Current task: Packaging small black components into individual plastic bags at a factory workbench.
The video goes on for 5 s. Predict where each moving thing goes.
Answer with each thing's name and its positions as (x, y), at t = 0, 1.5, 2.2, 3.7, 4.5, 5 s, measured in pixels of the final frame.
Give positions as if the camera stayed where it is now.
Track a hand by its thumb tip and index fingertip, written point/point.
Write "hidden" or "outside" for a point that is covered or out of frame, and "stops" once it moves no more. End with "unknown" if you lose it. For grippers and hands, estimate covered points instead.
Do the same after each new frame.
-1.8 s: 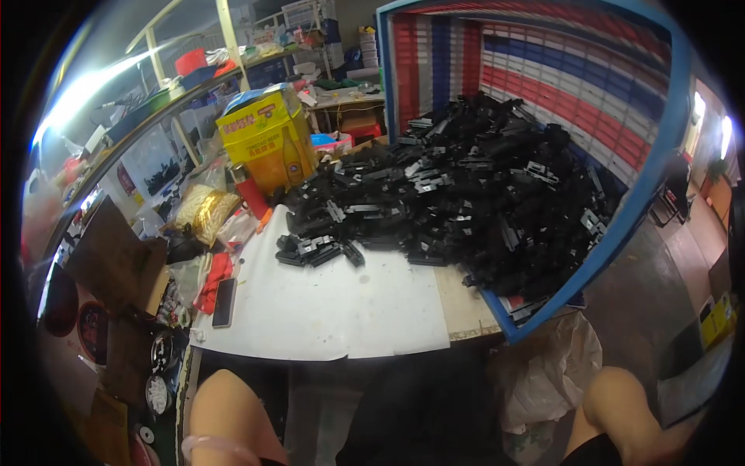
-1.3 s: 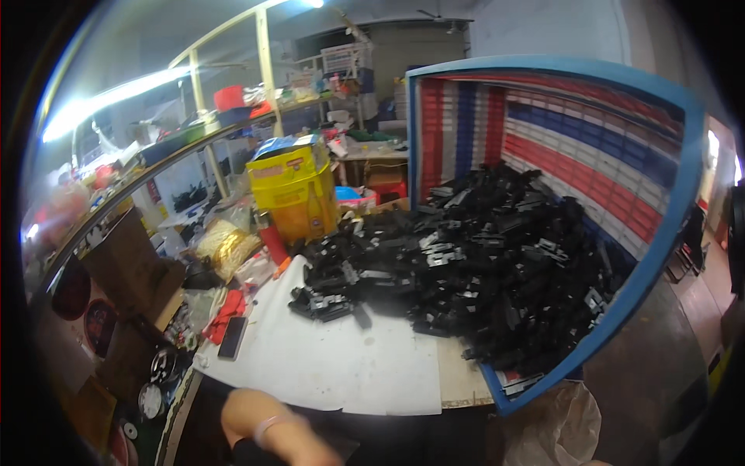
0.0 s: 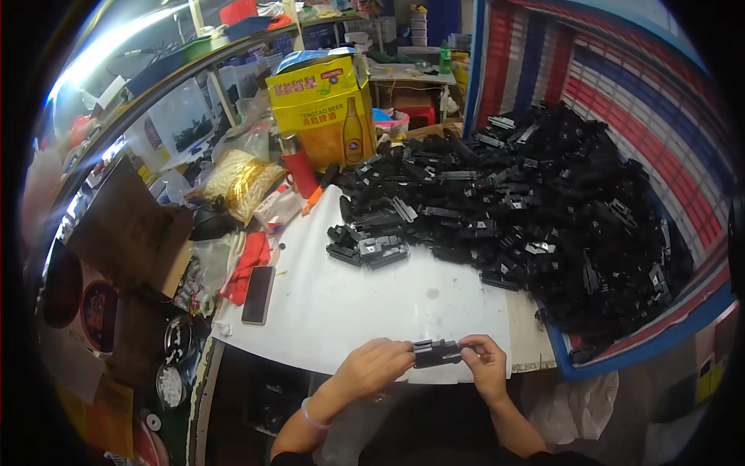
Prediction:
white woven sack: (576, 408) (572, 400) (568, 405) (558, 416) (575, 428) (564, 440)
left hand: (408, 363)/(412, 349) (474, 392)/(475, 385) unknown
right hand: (461, 352)/(461, 339) (567, 425)/(575, 417) (552, 403)/(550, 404) (549, 458)/(555, 454) (550, 441)/(564, 433) (499, 450)/(504, 447)

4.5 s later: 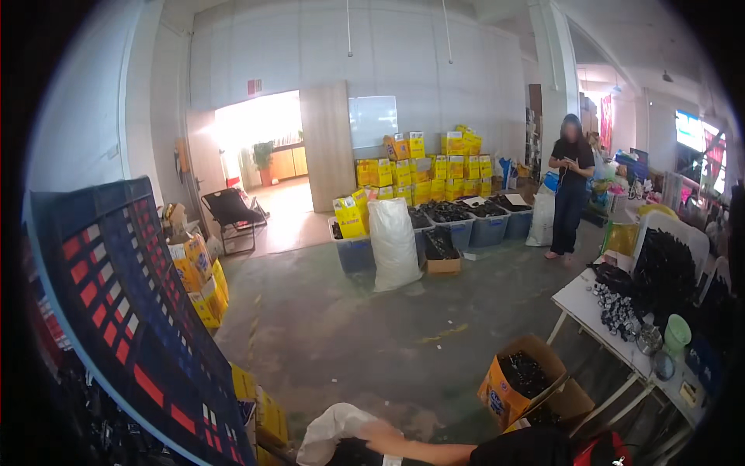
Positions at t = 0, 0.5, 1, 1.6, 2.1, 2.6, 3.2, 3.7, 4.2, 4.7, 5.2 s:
white woven sack: (343, 437) (365, 444) outside stops
right hand: (370, 443)/(358, 433) outside outside outside unknown

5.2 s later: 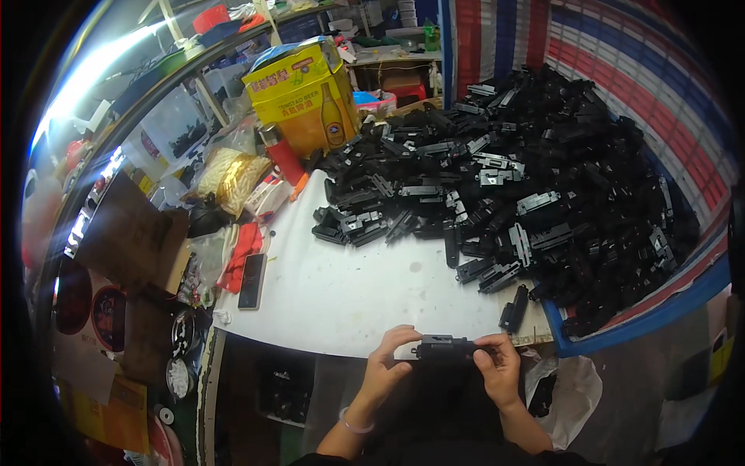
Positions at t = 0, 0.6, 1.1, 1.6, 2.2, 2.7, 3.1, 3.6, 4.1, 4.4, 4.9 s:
black plastic component: (442, 348) (541, 390) hidden hidden hidden hidden hidden hidden hidden hidden hidden
black plastic component: (513, 309) (513, 309) (513, 309) (503, 326) (450, 357) (443, 363) (344, 393) hidden hidden hidden hidden
black plastic component: (498, 277) (498, 277) (498, 277) (498, 277) (498, 277) (498, 277) (497, 281) (480, 336) (454, 353) (349, 387) hidden
left hand: (413, 366)/(418, 337) (341, 384)/(341, 376) (426, 297)/(421, 286) (491, 337)/(485, 323) (427, 378)/(415, 345) (429, 370)/(427, 358) (348, 417)/(337, 397) (460, 337)/(456, 324) (437, 355)/(432, 348) (342, 402)/(329, 382) (471, 353)/(468, 332)
right hand: (474, 354)/(476, 343) (561, 374)/(562, 367) (525, 382)/(528, 375) (523, 348)/(528, 333) (481, 350)/(478, 346) (479, 364)/(481, 352) (511, 282)/(509, 269) (488, 350)/(503, 333) (474, 362)/(480, 343) (508, 323)/(509, 312) (496, 321)/(504, 306)

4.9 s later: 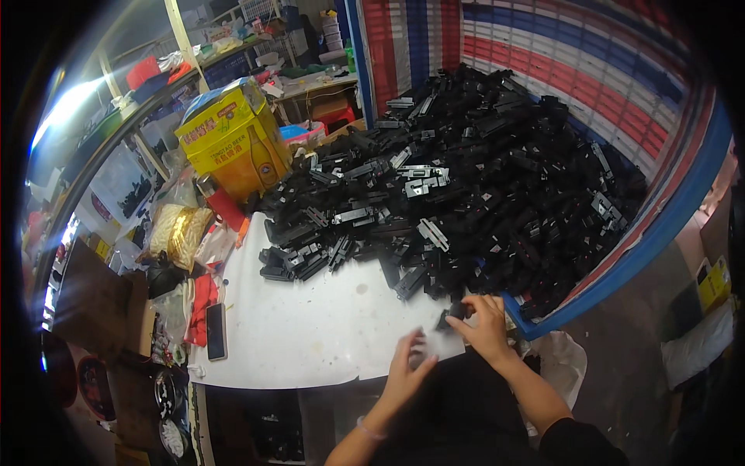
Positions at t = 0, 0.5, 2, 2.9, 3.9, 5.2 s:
black plastic component: (452, 316) (442, 352) hidden hidden hidden hidden
black plastic component: (411, 282) (411, 282) (411, 282) (422, 292) (441, 372) hidden
black plastic component: hidden hidden (449, 282) (449, 282) (449, 282) (423, 356)
left hand: (438, 355)/(431, 336) (421, 358)/(412, 344) (409, 357)/(405, 355) (409, 311)/(410, 299) (418, 384)/(417, 370) (403, 361)/(398, 360)
right hand: (456, 320)/(461, 304) (464, 354)/(465, 340) (457, 361)/(457, 341) (475, 366)/(473, 353) (473, 372)/(471, 360) (442, 362)/(441, 336)

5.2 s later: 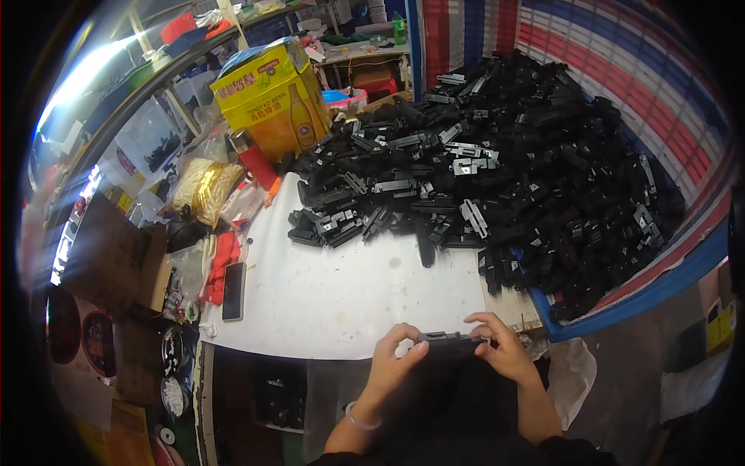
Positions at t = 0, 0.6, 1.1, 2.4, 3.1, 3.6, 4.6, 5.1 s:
black plastic component: (446, 344) (548, 379) hidden hidden hidden hidden hidden hidden
black plastic component: (426, 248) (426, 248) (415, 249) (561, 385) hidden hidden hidden hidden
black plastic component: (490, 273) (490, 273) (490, 273) (490, 273) (485, 334) (470, 348) hidden hidden
black plastic component: hidden hidden hidden hidden hidden hidden (532, 277) (500, 330)
left hand: (425, 346)/(419, 344) (437, 327)/(423, 305) (421, 259)/(407, 266) (452, 309)/(448, 296) (458, 348)/(463, 336) (446, 362)/(447, 350) (419, 394)/(422, 379) (482, 347)/(478, 318)
right hand: (465, 352)/(466, 325) (553, 378)/(559, 368) (488, 370)/(487, 355) (559, 386)/(567, 373) (496, 336)/(497, 311) (496, 349)/(500, 339) (534, 283)/(538, 267) (522, 322)/(525, 309)

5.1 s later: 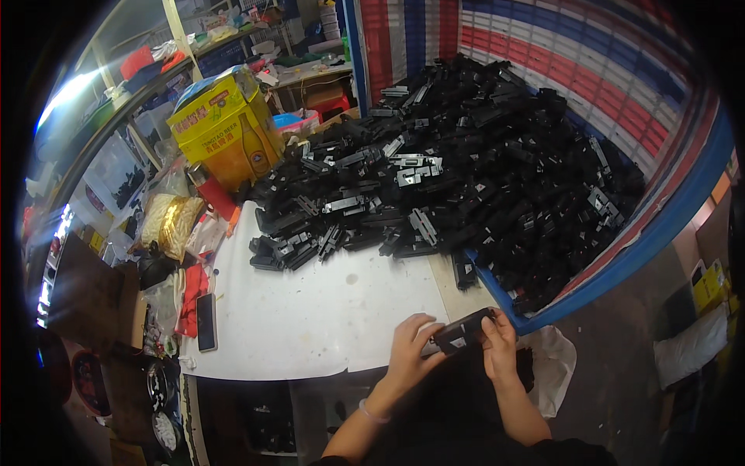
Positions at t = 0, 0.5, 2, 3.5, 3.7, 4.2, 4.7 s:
black plastic component: (462, 331) (431, 354) hidden hidden hidden hidden hidden
black plastic component: (463, 268) (463, 268) (427, 294) (340, 402) (334, 412) hidden hidden
black plastic component: hidden hidden hidden hidden (498, 269) (429, 357) (419, 368)
left hand: (447, 350)/(438, 322) (413, 365)/(415, 350) (434, 308)/(419, 296) (333, 407)/(320, 398) (339, 419)/(328, 403) (410, 364)/(413, 356) (400, 372)/(398, 367)
right hand: (484, 320)/(485, 307) (462, 354)/(464, 340) (441, 309)/(438, 291) (478, 316)/(475, 299) (501, 282)/(494, 263) (452, 371)/(461, 344) (442, 370)/(446, 356)

